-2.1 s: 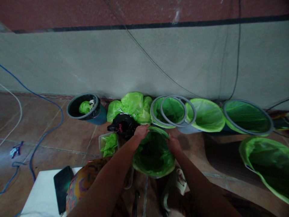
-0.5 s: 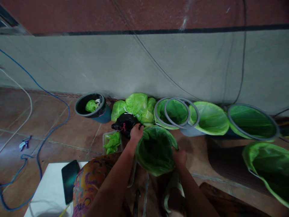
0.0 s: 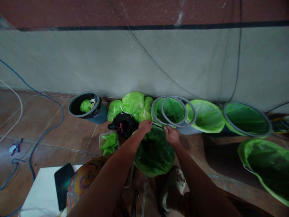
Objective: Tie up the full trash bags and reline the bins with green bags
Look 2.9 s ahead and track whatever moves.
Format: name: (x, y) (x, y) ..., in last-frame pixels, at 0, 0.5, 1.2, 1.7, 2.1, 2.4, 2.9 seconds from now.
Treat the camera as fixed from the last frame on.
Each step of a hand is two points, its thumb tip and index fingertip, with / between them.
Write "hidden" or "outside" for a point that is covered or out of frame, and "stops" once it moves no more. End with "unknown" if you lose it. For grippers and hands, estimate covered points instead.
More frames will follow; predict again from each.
left hand: (152, 122)/(150, 125) (149, 131)/(151, 128) (142, 125)/(140, 123) (144, 129)/(145, 127) (142, 138)/(143, 135) (151, 130)/(147, 124) (150, 131)/(151, 129)

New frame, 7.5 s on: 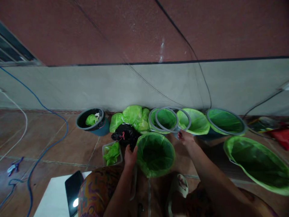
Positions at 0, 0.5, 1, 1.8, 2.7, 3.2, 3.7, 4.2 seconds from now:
gray bin rim ring: (173, 120) (156, 151) (161, 157) (159, 152) (155, 151) (154, 151) (155, 153) (154, 155)

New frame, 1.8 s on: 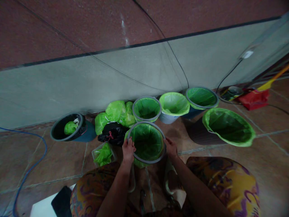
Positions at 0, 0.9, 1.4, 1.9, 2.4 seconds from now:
left hand: (133, 137)/(133, 138) (128, 138)/(128, 141) (124, 142)/(127, 143) stops
right hand: (164, 139)/(164, 138) (160, 140)/(161, 139) (160, 141)/(161, 139) (159, 137)/(160, 133) (149, 133)/(145, 125)

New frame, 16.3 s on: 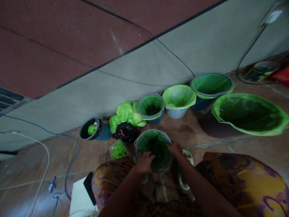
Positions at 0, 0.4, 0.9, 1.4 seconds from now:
left hand: (152, 170)/(155, 156) (141, 144)/(139, 136) (143, 140)/(141, 132) (148, 135)/(150, 133)
right hand: (167, 145)/(168, 143) (168, 141)/(167, 136) (164, 136)/(165, 131) (160, 134)/(159, 133)

